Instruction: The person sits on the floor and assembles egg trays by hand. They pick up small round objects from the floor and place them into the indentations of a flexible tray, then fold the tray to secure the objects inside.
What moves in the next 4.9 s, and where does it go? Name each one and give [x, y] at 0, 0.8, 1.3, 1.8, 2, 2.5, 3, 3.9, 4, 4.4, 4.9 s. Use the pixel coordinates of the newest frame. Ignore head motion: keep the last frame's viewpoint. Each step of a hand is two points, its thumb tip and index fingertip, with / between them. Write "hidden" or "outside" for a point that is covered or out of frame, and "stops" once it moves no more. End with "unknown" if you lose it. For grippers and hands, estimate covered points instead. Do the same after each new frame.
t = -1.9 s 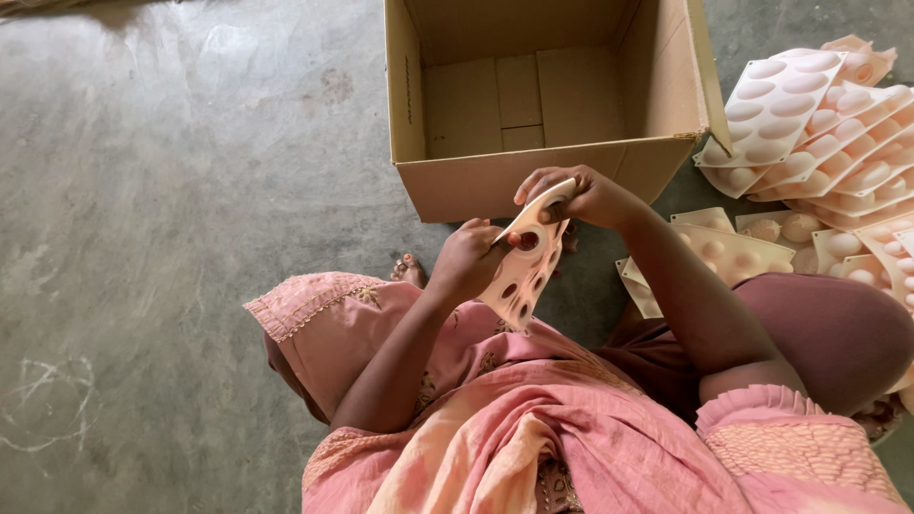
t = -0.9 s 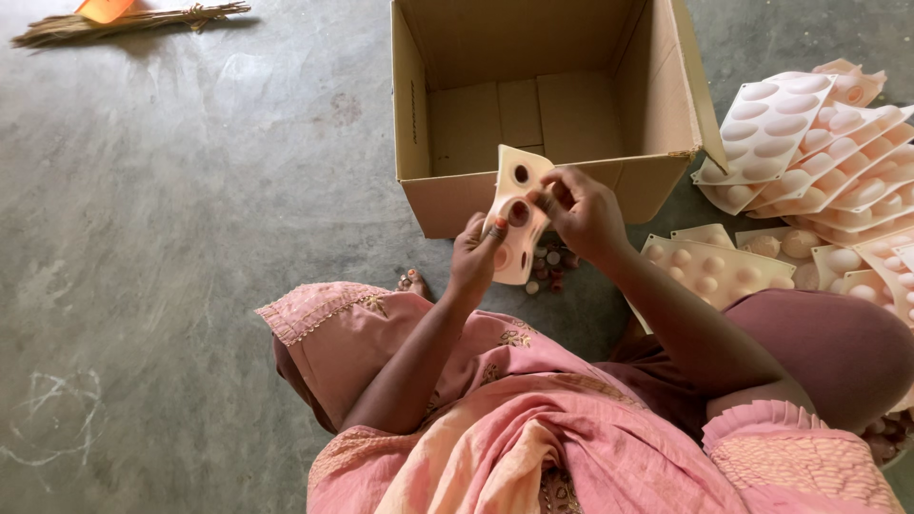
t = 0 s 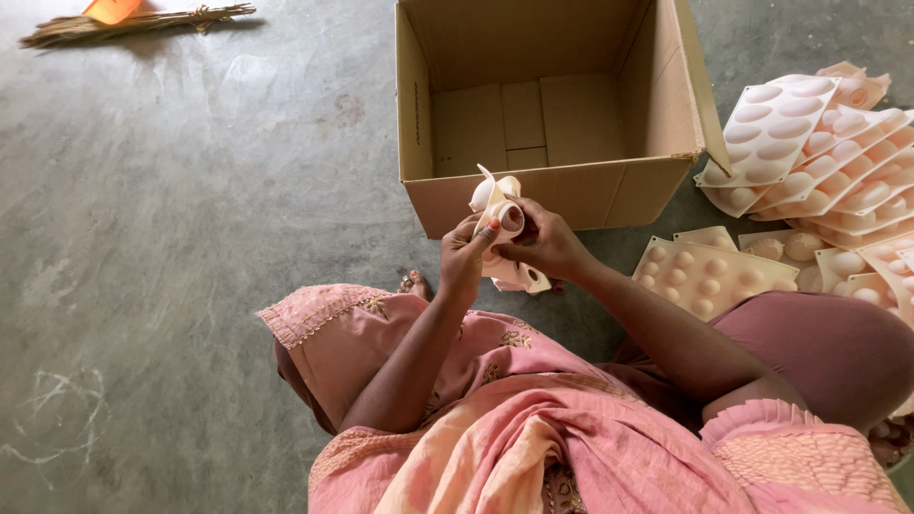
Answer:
pale pink silicone mold tray: [503, 236] [500, 239] [512, 258] [502, 242] [495, 245] [492, 237] [489, 242] [528, 262] [534, 270] [520, 233] [521, 267]
small round maroon molded piece: [511, 217] [507, 214] [512, 214] [528, 204] [543, 200] [554, 207] [585, 273] hidden hidden hidden hidden
small round maroon molded piece: hidden hidden hidden [493, 182] [490, 182] [481, 183] [475, 189] [540, 216] [544, 217] [530, 219] [517, 231]
left hand: [492, 223]/[504, 223] [483, 213]/[498, 214] [492, 215]/[500, 221] [483, 214]/[489, 218] [483, 216]/[482, 226] [480, 215]/[476, 232] [477, 219]/[475, 235] [509, 250]/[495, 262] [516, 256]/[497, 266] [525, 246]/[496, 205] [503, 222]/[502, 204]
right hand: [497, 249]/[504, 195] [495, 255]/[507, 189] [507, 234]/[505, 198] [539, 205]/[525, 188] [560, 190]/[536, 183] [568, 179]/[542, 194] [573, 279]/[587, 280] [548, 205]/[532, 207] [545, 206]/[533, 211] [535, 206]/[535, 212] [528, 217]/[526, 226]

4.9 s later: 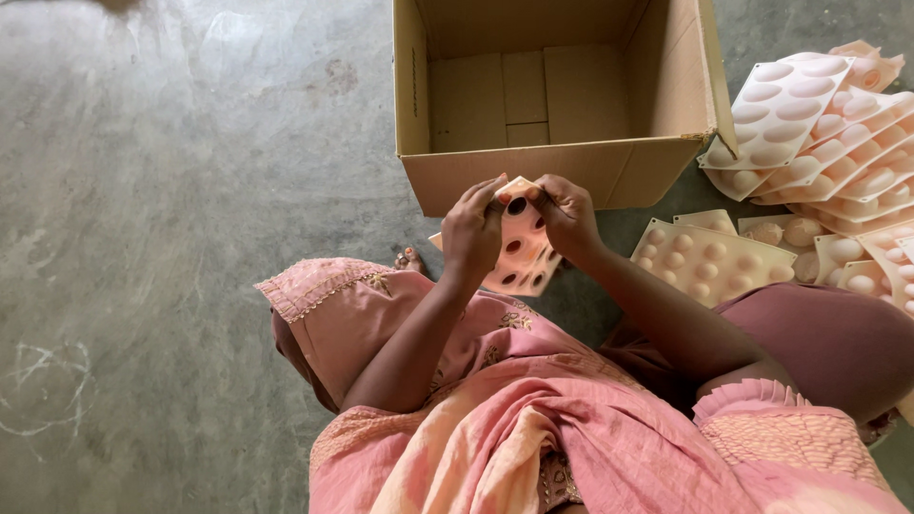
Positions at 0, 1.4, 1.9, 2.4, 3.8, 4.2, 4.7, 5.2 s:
pale pink silicone mold tray: [520, 243] [517, 243] [505, 225] [484, 210] [522, 243] [517, 225] [555, 198] [559, 192]
left hand: [503, 196]/[503, 178] [501, 196]/[506, 199] [488, 191]/[490, 194] [477, 188]/[474, 187] [515, 215]/[513, 212] [532, 234]/[516, 202] [507, 224]/[457, 156] [503, 179]/[519, 171]
right hand: [529, 191]/[526, 201] [520, 185]/[522, 176] [521, 262]/[536, 274] [542, 237]/[554, 224] [512, 200]/[524, 189] [526, 197]/[529, 181] [604, 139]/[597, 137] [614, 134]/[600, 124]

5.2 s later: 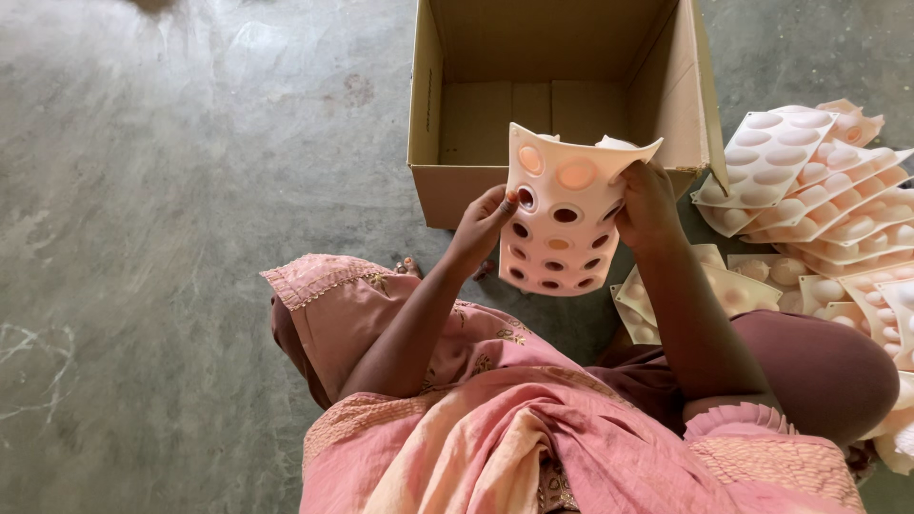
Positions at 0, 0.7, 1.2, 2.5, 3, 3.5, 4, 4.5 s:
pale pink silicone mold tray: [566, 211] [540, 212] [518, 222] [503, 231] stops
small round maroon molded piece: [526, 197] [510, 211] [507, 208] [507, 217] [505, 215] [510, 216] [514, 215] [518, 217]
small round maroon molded piece: [566, 216] [546, 212] hidden hidden hidden hidden hidden hidden
small round maroon molded piece: [611, 213] [581, 207] hidden hidden hidden hidden hidden hidden
left hand: [513, 195]/[528, 190] [498, 190]/[515, 204] [494, 195]/[505, 195] [488, 196]/[499, 204] [485, 196]/[495, 204] [492, 197]/[500, 206] stops
right hand: [621, 161]/[609, 150] [587, 172]/[584, 167] [513, 216]/[533, 197] [511, 235]/[519, 196] [506, 239]/[515, 196] [491, 238]/[518, 195] [506, 228]/[511, 201] [516, 227]/[509, 194]

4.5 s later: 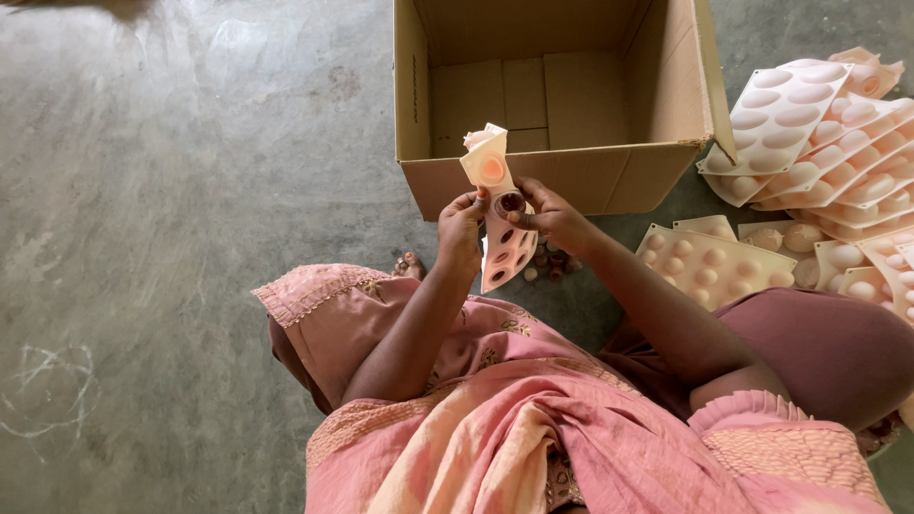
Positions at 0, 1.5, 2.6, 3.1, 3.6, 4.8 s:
pale pink silicone mold tray: [498, 217] [497, 202] [478, 183] [487, 197] [513, 202] [529, 205]
small round maroon molded piece: [511, 204] [510, 212] [539, 229] [565, 233] hidden hidden
small round maroon molded piece: hidden hidden hidden [497, 186] [527, 193] [518, 207]
small round maroon molded piece: hidden hidden [507, 165] [510, 176] [556, 180] hidden
left hand: [483, 191]/[489, 196] [481, 192]/[486, 194] [461, 184]/[459, 185] [464, 190]/[463, 191] [472, 187]/[475, 185] [508, 203]/[507, 197]
right hand: [509, 215]/[501, 181] [511, 227]/[506, 177] [538, 228]/[532, 222] [546, 239]/[558, 215] [549, 182]/[528, 167] [550, 176]/[553, 150]

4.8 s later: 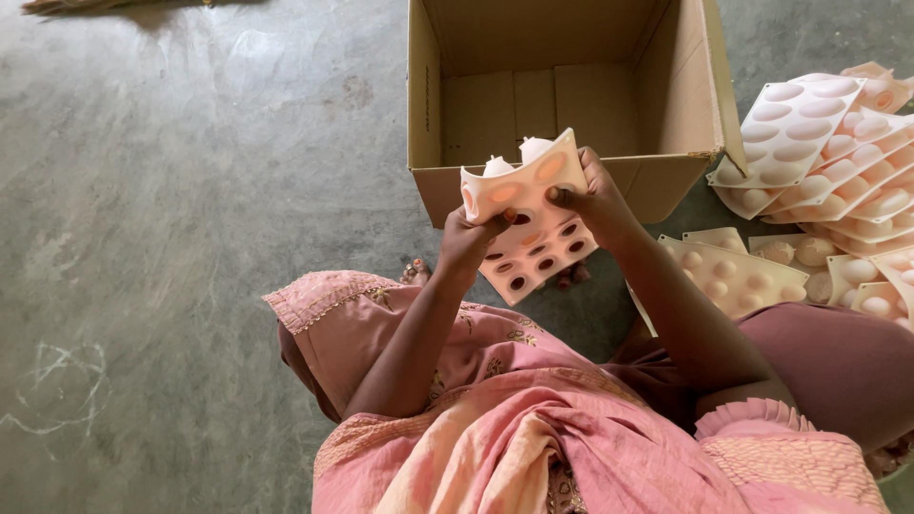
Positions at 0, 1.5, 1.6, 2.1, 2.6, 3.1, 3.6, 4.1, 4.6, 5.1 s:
pale pink silicone mold tray: [531, 217] [506, 222] [504, 223] [483, 204] [505, 210] [507, 211] [504, 208] [522, 261] [538, 245] [526, 239]
small round maroon molded piece: [520, 218] [520, 218] [524, 218] [556, 217] [578, 231] hidden hidden hidden hidden hidden
left hand: [510, 214]/[509, 208] [505, 206]/[498, 195] [507, 206]/[500, 194] [489, 201]/[475, 181] [504, 210]/[489, 189] [498, 204]/[490, 189] [468, 177]/[440, 161] [525, 265]/[510, 169] [502, 234]/[502, 197] [499, 235]/[496, 186]
right hand: [552, 189]/[556, 162] [519, 220]/[517, 212] [526, 214]/[523, 213] [556, 207]/[558, 209] [565, 225]/[568, 226] [566, 188]/[541, 177] [557, 180]/[527, 180] [515, 245]/[519, 200] [520, 250]/[527, 182] [520, 230]/[519, 214]

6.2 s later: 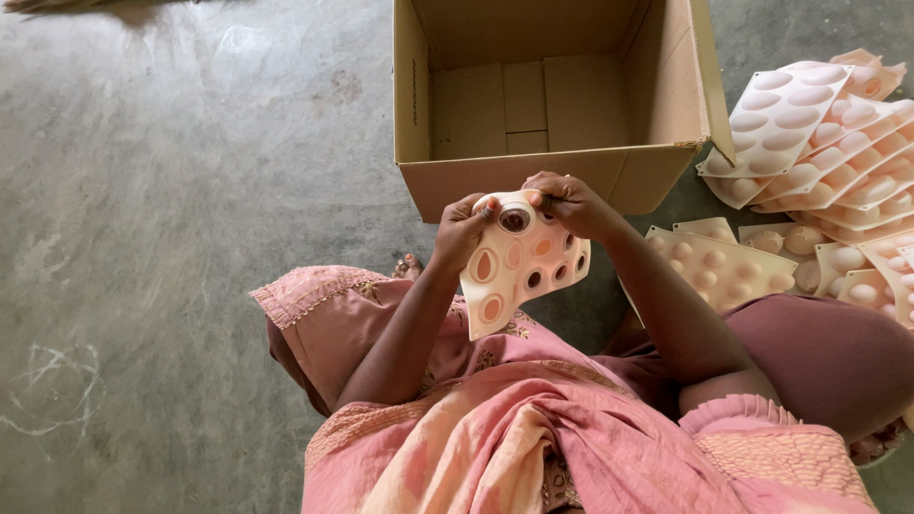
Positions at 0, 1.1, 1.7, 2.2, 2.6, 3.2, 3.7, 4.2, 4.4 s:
pale pink silicone mold tray: [526, 260] [516, 260] [505, 258] [501, 233] [522, 246] [506, 234] [499, 235] [524, 252] [508, 256]
small round maroon molded piece: [514, 220] [514, 217] [551, 194] [574, 248] hidden hidden hidden hidden hidden
left hand: [493, 202]/[503, 205] [493, 199]/[501, 203] [507, 206]/[489, 209] [486, 228]/[481, 223] [502, 231]/[500, 225] [491, 220]/[490, 214] [488, 202]/[479, 200] [513, 255]/[513, 207] [513, 248]/[518, 216]
right hand: [532, 197]/[524, 200] [523, 191]/[519, 189] [537, 213]/[539, 185] [564, 265]/[563, 242] [538, 205]/[534, 196] [515, 226]/[514, 192] [512, 240]/[505, 226] [521, 243]/[523, 238] [530, 245]/[527, 245]

